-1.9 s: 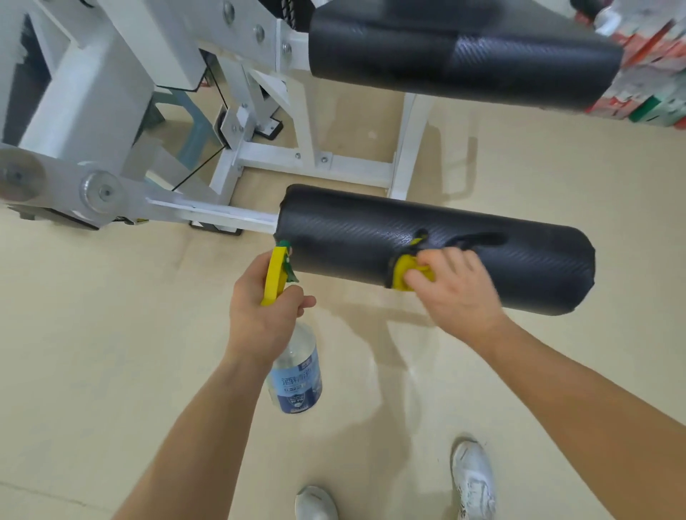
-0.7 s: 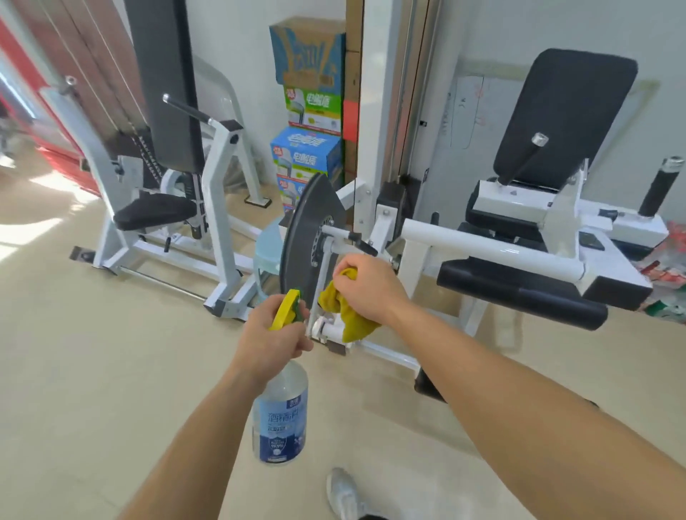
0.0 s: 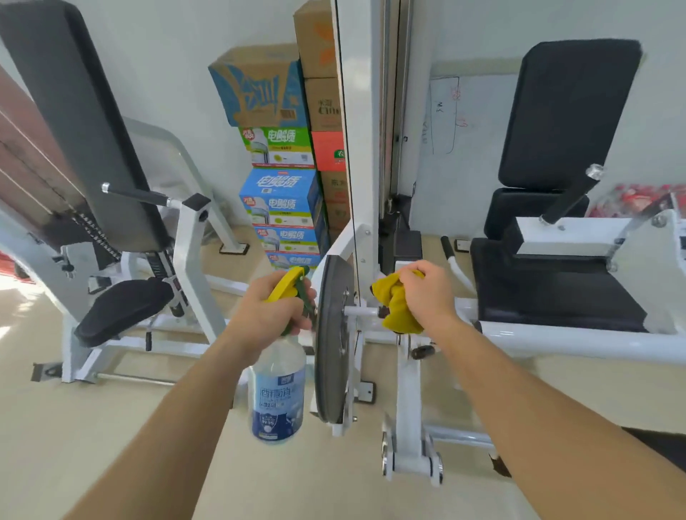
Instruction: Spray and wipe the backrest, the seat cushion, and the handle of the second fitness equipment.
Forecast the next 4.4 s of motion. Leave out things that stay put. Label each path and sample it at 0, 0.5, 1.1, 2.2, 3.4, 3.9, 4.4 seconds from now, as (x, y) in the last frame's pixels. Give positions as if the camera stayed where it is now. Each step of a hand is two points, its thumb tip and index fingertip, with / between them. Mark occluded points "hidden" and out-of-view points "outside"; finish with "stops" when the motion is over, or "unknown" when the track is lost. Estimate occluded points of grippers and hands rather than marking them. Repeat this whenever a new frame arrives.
clear spray bottle with yellow trigger head: (279, 371) (323, 222) (396, 194) (401, 255) stops
yellow and black cloth: (398, 302) (447, 226) (450, 237) (473, 254) (450, 252) (453, 249) (457, 246)
left hand: (293, 312)/(310, 292) (348, 188)/(365, 176) (419, 181)/(432, 174) (421, 250)/(428, 251) (423, 249)/(432, 249) stops
right hand: (406, 271)/(396, 271) (470, 204)/(464, 202) (467, 221)/(466, 223) (488, 245)/(485, 242) (446, 252)/(454, 242) (443, 238)/(452, 238) (451, 258)/(459, 247)

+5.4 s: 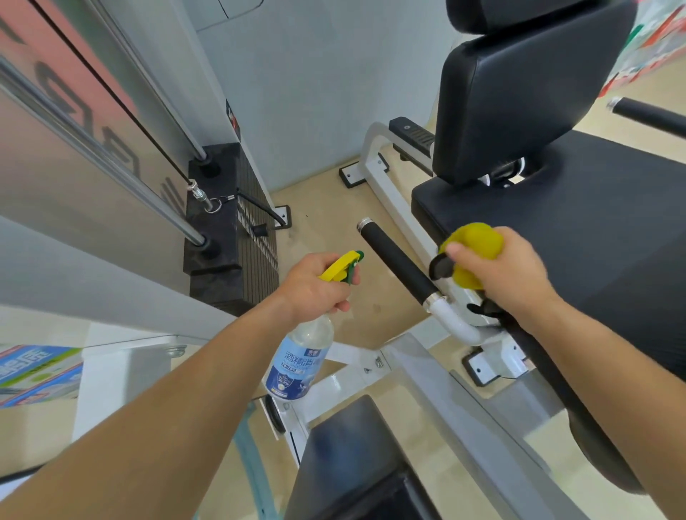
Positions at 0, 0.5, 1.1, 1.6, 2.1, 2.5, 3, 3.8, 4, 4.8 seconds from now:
clear spray bottle with yellow trigger head: (307, 342) (301, 339) (292, 336) (306, 337) (296, 339) (293, 348) (298, 335) (290, 339) (272, 341) hidden
yellow and black cloth: (472, 253) (416, 253) (362, 231) (401, 274) (363, 235) (385, 256) (360, 241) (396, 266) (407, 281) hidden
left hand: (338, 290)/(354, 280) (333, 288)/(352, 274) (315, 283)/(333, 270) (330, 286)/(347, 273) (321, 285)/(338, 273) (323, 295)/(340, 282) (330, 285)/(345, 272) (324, 285)/(348, 267) (321, 276)/(342, 257) unknown
right hand: (448, 242)/(459, 253) (422, 252)/(417, 216) (354, 238)/(369, 239) (411, 293)/(422, 288) (355, 249)/(363, 257) (382, 273)/(392, 279) (383, 252)/(384, 232) (423, 297)/(424, 291) (440, 308)/(438, 280) unknown

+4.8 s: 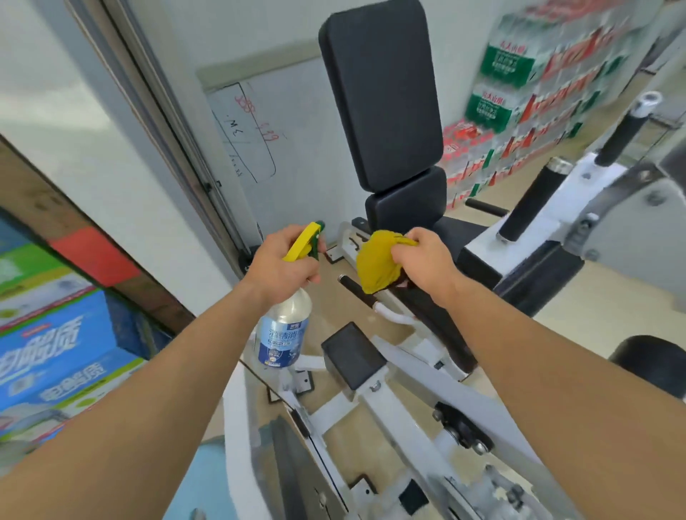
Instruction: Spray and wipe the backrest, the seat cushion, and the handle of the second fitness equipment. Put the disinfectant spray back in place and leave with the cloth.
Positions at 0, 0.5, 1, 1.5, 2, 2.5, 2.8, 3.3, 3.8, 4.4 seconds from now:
clear spray bottle with yellow trigger head: (286, 313) (361, 442) outside outside outside outside outside outside (522, 82) (459, 121)
yellow and black cloth: (381, 261) (585, 329) hidden hidden outside outside outside outside (545, 74) (475, 112)
left hand: (313, 272)/(324, 255) (422, 375)/(431, 328) outside unknown
right hand: (395, 250)/(398, 252) (629, 309)/(622, 260) unknown

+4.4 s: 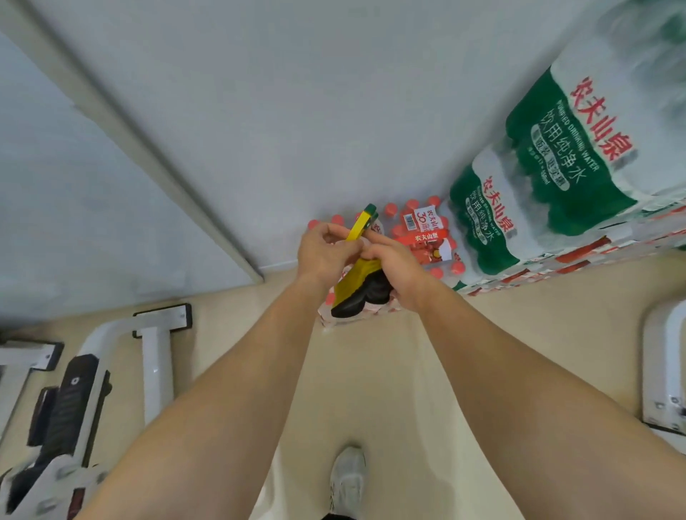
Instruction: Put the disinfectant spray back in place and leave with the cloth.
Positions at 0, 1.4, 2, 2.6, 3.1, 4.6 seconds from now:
yellow and black cloth: (360, 288) (492, 440) hidden hidden hidden hidden
left hand: (365, 246)/(351, 240) (426, 393)/(429, 394) unknown
right hand: (362, 260)/(345, 233) (491, 378)/(465, 369) unknown

